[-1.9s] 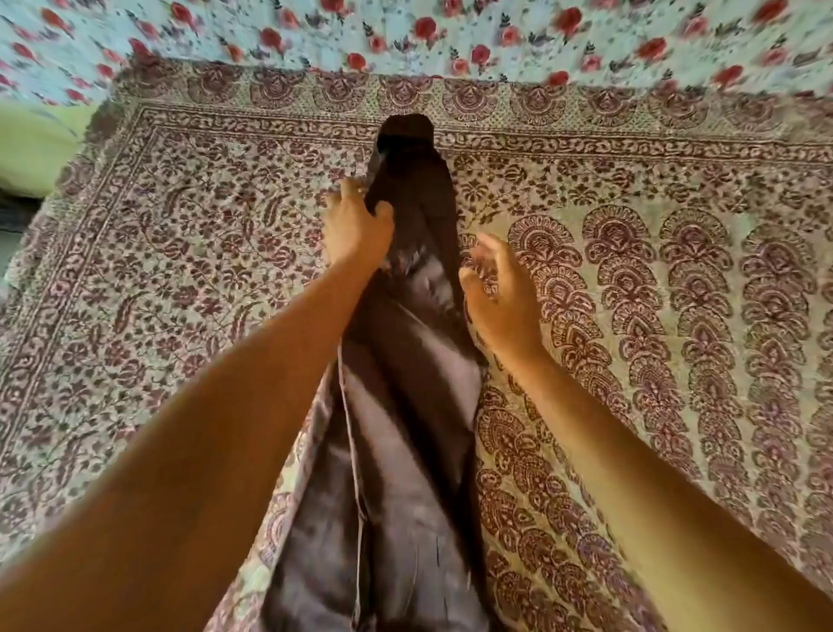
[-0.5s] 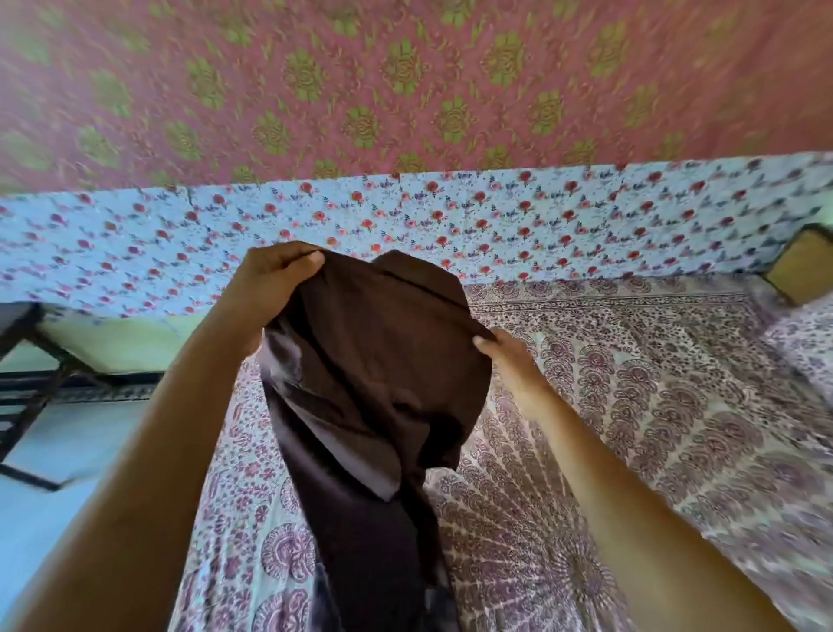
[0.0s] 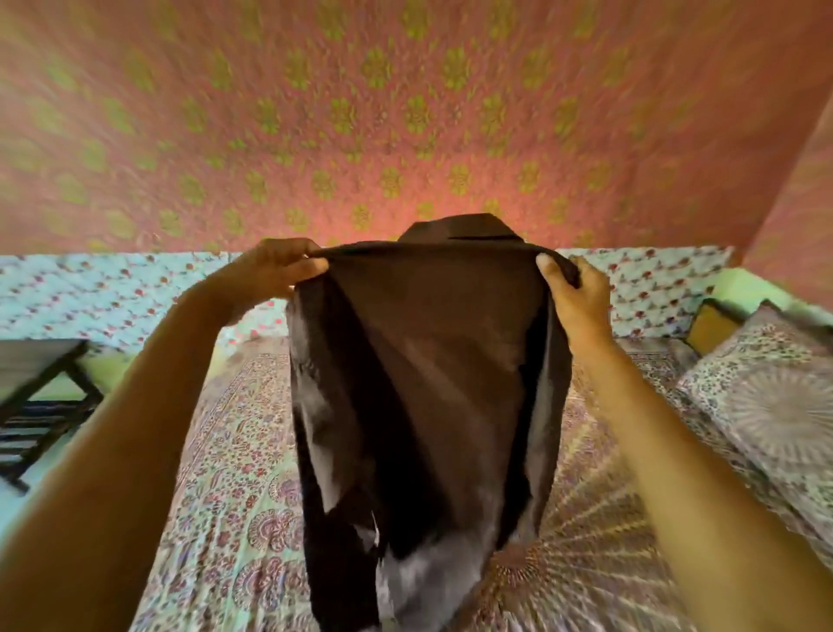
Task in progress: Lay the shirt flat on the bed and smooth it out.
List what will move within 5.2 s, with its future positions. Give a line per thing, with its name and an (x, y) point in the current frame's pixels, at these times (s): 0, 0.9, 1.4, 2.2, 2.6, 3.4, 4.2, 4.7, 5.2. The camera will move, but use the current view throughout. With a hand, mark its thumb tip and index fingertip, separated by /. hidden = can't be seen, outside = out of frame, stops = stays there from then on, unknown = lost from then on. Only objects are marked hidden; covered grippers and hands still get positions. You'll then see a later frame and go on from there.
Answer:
dark brown long-sleeved shirt: (423, 437) (443, 493) (434, 512) (436, 507) (439, 523) (439, 523) (448, 506) (436, 498) (418, 491)
left hand: (325, 266)/(323, 276) (331, 317)/(346, 318) (364, 391)/(381, 376) (391, 390)/(393, 386) (386, 404)/(384, 394) (372, 490)/(368, 476) (325, 521)/(318, 522) (280, 503)/(270, 513) (253, 507)/(245, 499)
right hand: (540, 254)/(551, 284) (556, 335)/(552, 327) (520, 400)/(512, 383) (478, 400)/(479, 390) (479, 415)/(486, 404) (475, 507)/(488, 500) (371, 549)/(378, 529) (343, 532)/(353, 532) (276, 456)/(278, 470)

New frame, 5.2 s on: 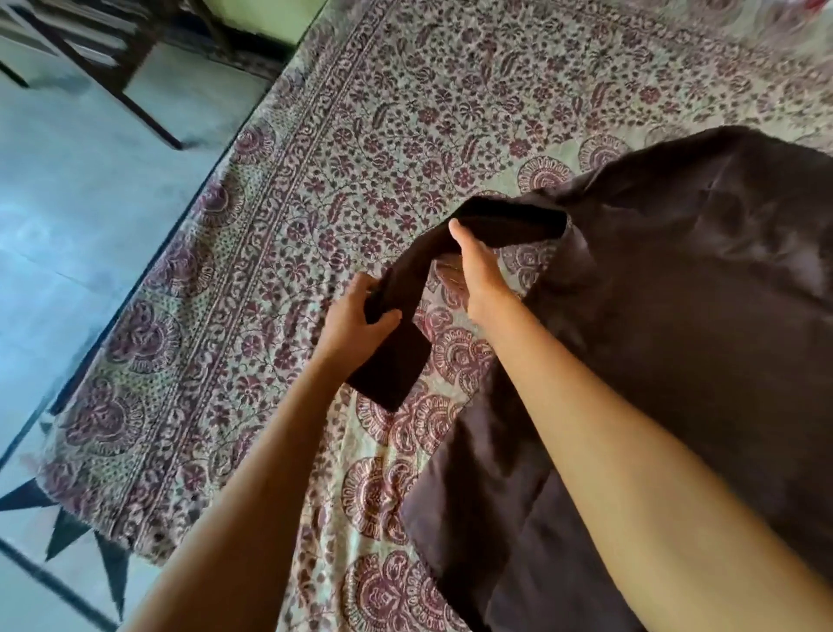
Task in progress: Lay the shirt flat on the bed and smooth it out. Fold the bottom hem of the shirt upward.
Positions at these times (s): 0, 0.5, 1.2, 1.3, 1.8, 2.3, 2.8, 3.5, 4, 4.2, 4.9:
dark brown long-sleeved shirt: (696, 391) (689, 381) (706, 398) (706, 398) outside (770, 436) (768, 434) (756, 457) (762, 475) (752, 468) (768, 490)
left hand: (396, 310)/(383, 288) (366, 303)/(364, 259) (731, 450)/(728, 425) (799, 497)/(793, 468) (829, 604)/outside (824, 582)/(816, 538) (488, 533)/(484, 502) (406, 487)/(405, 483) (434, 497)/(435, 494) (440, 528)/(430, 507) (448, 594)/(432, 593)
right hand: (445, 221)/(441, 242) (453, 250)/(459, 241) outside outside outside outside outside outside outside outside outside

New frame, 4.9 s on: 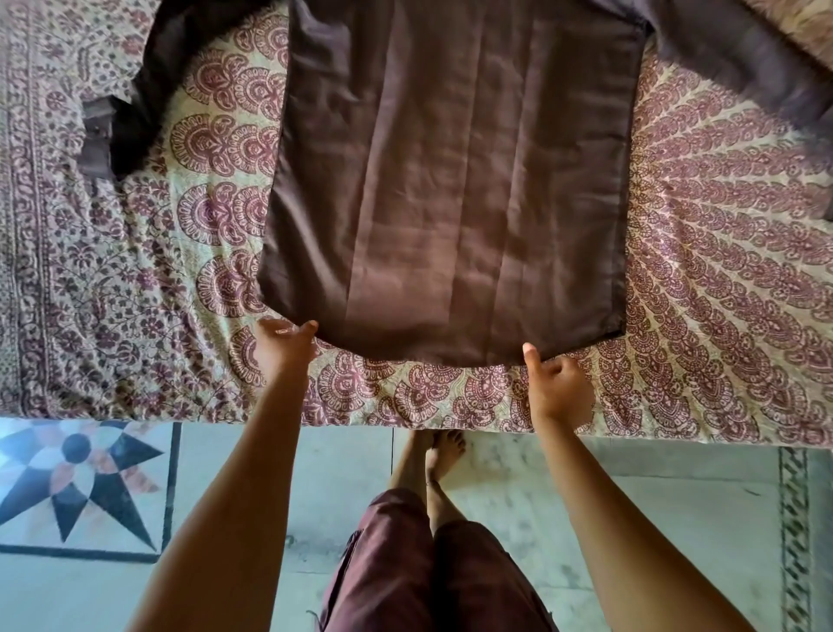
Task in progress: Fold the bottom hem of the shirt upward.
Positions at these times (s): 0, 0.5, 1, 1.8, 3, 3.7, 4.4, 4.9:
left hand: (309, 326)/(294, 329) (340, 329)/(344, 319) (352, 245)/(337, 231) (374, 305)/(397, 301) (424, 333)/(445, 335) (422, 371)/(440, 348) (394, 345)/(416, 341) (286, 295)/(298, 282)
right hand: (527, 345)/(537, 376) (497, 349)/(499, 347) (512, 262)/(517, 246) (498, 310)/(489, 312) (492, 338)/(497, 348) (487, 344)/(486, 336) (477, 369)/(464, 358) (535, 325)/(526, 313)

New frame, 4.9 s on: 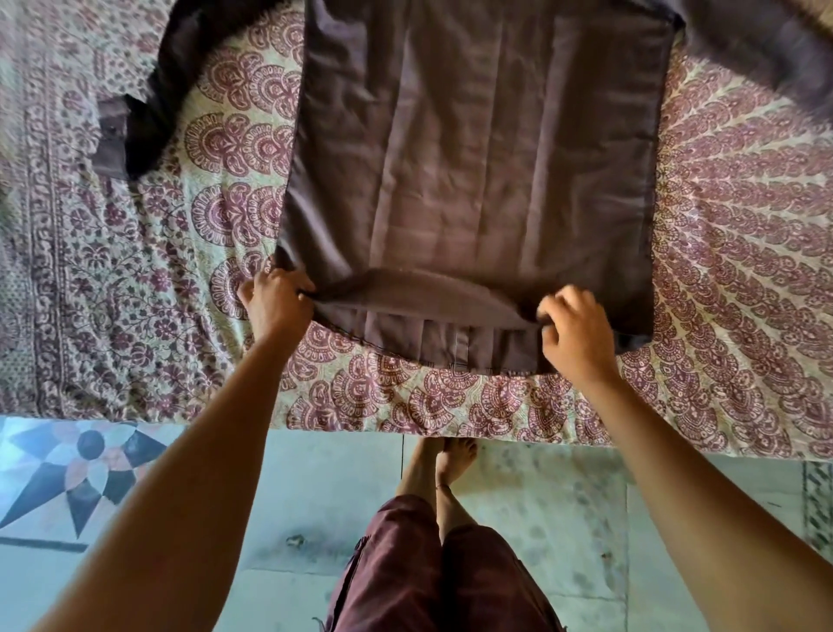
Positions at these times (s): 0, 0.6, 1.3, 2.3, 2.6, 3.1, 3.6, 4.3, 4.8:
left hand: (299, 297)/(311, 284) (256, 290)/(257, 278) (265, 293)/(258, 295) (376, 284)/(365, 249) (311, 304)/(268, 289) (308, 216)/(286, 189) (411, 187)/(404, 150) (376, 85)/(357, 59) (411, 34)/(402, 8)
right hand: (555, 331)/(546, 318) (630, 323)/(654, 317) (641, 336)/(663, 337) (489, 322)/(506, 290) (532, 342)/(573, 331) (459, 267)/(473, 228) (514, 191)/(540, 158) (589, 123)/(613, 101) (546, 33)/(570, 11)

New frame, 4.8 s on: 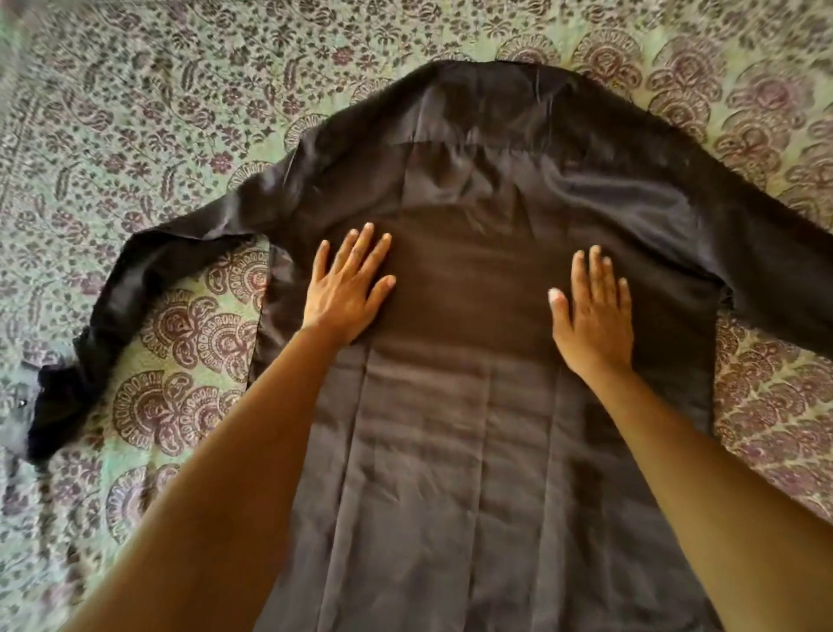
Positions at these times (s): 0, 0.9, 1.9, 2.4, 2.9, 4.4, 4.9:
dark brown long-sleeved shirt: (484, 358) (452, 304) (455, 303) (455, 297) (455, 298) (487, 308) (476, 340)
left hand: (391, 280)/(383, 242) (318, 130)/(303, 134) (364, 134)/(354, 118) (303, 87)/(290, 72) (350, 83)/(353, 60) (517, 120)/(509, 91) (511, 91)/(507, 78)
right hand: (553, 292)/(580, 254) (444, 170)/(459, 142) (444, 94)/(433, 89) (421, 46)/(427, 47) (451, 57)/(464, 40) (714, 113)/(720, 104) (701, 144)/(724, 125)

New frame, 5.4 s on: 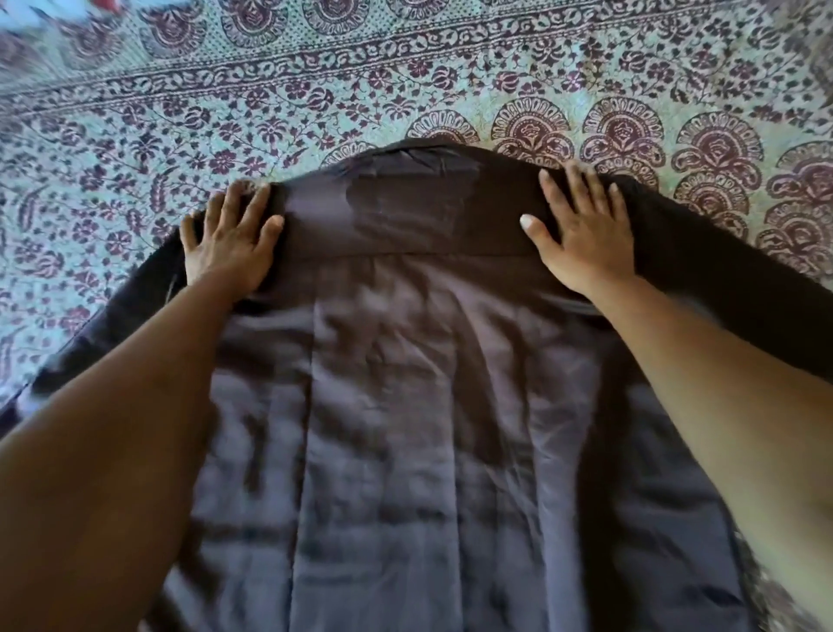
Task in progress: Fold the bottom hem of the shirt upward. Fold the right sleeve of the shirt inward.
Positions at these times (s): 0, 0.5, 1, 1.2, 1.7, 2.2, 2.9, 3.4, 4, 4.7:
dark brown long-sleeved shirt: (442, 495) (442, 495) (442, 495) (442, 495) (442, 495) (442, 495) (442, 495) (442, 495) (442, 495) (390, 498)
left hand: (275, 219)/(262, 187) (276, 321)/(266, 279) (298, 461)/(288, 407) (190, 455)/(168, 413) (350, 600)/(330, 527) outside outside outside outside outside
right hand: (526, 216)/(545, 173) (527, 304)/(552, 254) (535, 472)/(560, 414) (629, 487)/(660, 433) outside/(640, 567) outside outside outside unknown

